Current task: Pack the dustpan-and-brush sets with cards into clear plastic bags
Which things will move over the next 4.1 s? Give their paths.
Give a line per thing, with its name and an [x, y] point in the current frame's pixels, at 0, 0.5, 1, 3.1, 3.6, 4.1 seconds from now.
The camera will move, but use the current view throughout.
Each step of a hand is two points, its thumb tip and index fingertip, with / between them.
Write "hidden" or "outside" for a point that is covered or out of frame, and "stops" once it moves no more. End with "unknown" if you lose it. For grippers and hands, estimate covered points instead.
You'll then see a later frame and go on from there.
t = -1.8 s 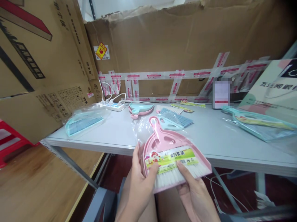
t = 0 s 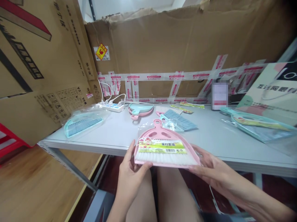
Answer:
pink dustpan-and-brush set with card: [163, 146] [163, 139] [163, 136] hidden [238, 109] [238, 109]
clear plastic bag: [162, 141] [163, 139] [164, 137] hidden [237, 111] [237, 111]
teal dustpan: [140, 109] [140, 109] [140, 109] [140, 109] [142, 107] [169, 121]
left hand: [149, 160]/[134, 141] [152, 158]/[137, 137] [150, 155]/[156, 152] [137, 121]/[139, 117] [138, 108]/[136, 110] [145, 85]/[146, 80]
right hand: [188, 164]/[178, 142] [182, 145]/[186, 138] [187, 168]/[195, 141] unknown

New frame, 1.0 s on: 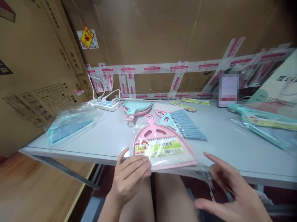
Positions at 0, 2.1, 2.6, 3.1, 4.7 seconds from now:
pink dustpan-and-brush set with card: [161, 146] hidden [258, 111] stops
clear plastic bag: [162, 147] hidden [256, 114] stops
teal dustpan: [137, 107] [137, 107] [138, 105] [170, 125] [156, 124]
teal brush with blue bristles: [181, 125] [181, 125] [181, 125] [181, 125] [219, 82]
left hand: [146, 170]/[153, 166] [129, 127]/[132, 122] [132, 109]/[131, 111] [137, 82]/[138, 75] [152, 105]/[156, 102]

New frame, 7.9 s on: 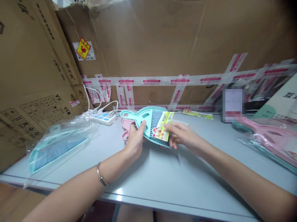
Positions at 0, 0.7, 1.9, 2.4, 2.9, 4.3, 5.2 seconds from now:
teal dustpan: [152, 125] [156, 125] [162, 129] [170, 121] [204, 119] [188, 143] [169, 151]
teal brush with blue bristles: [151, 122] [156, 122] [161, 126] [169, 118] [202, 115] [185, 140] [171, 145]
yellow-green product card: [163, 126] [164, 128] [167, 131] [176, 121] [209, 119] [198, 144] [173, 153]
clear plastic bag: [70, 129] [70, 129] [68, 127] [83, 95] [165, 137] [151, 127] [155, 122]
left hand: [146, 120]/[144, 120] [157, 124]/[147, 117] [102, 123]/[95, 126] [109, 102]/[106, 91] [163, 148]/[148, 151] [137, 128]/[138, 130] [165, 139]/[162, 146]
right hand: [161, 126]/[164, 131] [162, 130]/[171, 142] [166, 125]/[164, 122] [176, 116]/[173, 112] [207, 116]/[205, 109] [192, 134]/[193, 132] [171, 141]/[167, 138]

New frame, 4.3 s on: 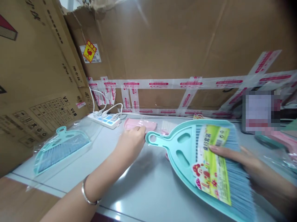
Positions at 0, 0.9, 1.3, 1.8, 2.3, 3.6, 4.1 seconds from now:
teal dustpan: [200, 160] [175, 166] [176, 162] [193, 142] [194, 142] [178, 145] [175, 139]
teal brush with blue bristles: [196, 155] [178, 159] [178, 153] [188, 136] [189, 135] [177, 138] [174, 133]
yellow-green product card: [213, 163] [180, 172] [182, 176] [195, 150] [198, 146] [169, 134] [169, 133]
clear plastic bag: [155, 139] [159, 135] [162, 137] [178, 123] [186, 131] [180, 140] [178, 137]
left hand: [140, 136]/[141, 138] [171, 153]/[167, 160] [173, 156]/[171, 163] [151, 125]/[147, 136] [169, 145]/[176, 155] [162, 141]/[160, 141] [166, 158]/[165, 132]
right hand: [205, 150]/[206, 147] [178, 155]/[173, 149] [179, 156]/[174, 150] [196, 142]/[195, 135] [196, 143]/[199, 134] [199, 156]/[183, 137] [192, 153]/[184, 140]

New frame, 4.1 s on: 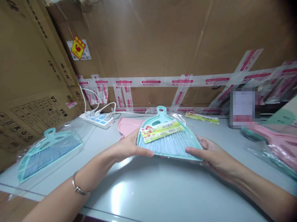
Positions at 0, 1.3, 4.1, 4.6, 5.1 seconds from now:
teal dustpan: [167, 137] [171, 123] hidden outside outside
teal brush with blue bristles: [166, 131] [169, 120] hidden outside outside
yellow-green product card: [161, 131] [165, 121] hidden outside outside
clear plastic bag: [167, 134] [171, 125] hidden outside outside
left hand: [157, 156]/[158, 131] [153, 136]/[153, 135] [150, 136]/[153, 138] [134, 141]/[125, 133] [111, 124]/[116, 116]
right hand: [183, 150]/[177, 137] [188, 140]/[191, 153] unknown

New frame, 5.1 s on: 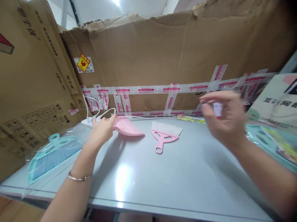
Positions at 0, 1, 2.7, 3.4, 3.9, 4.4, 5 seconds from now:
pink dustpan: [126, 127] [149, 133] [154, 145] [152, 150] [150, 153] [152, 153] [147, 151]
pink brush with white bristles: [164, 134] [164, 134] hidden [152, 141] [147, 144] [149, 144] [145, 144]
left hand: [114, 126]/[117, 120] [139, 127]/[139, 123] [145, 131]/[149, 127] [149, 132]/[149, 133] [149, 129]/[148, 137] [149, 129]/[144, 138] [148, 132]/[140, 137]
right hand: [195, 110]/[193, 104] [168, 133]/[167, 137] unknown

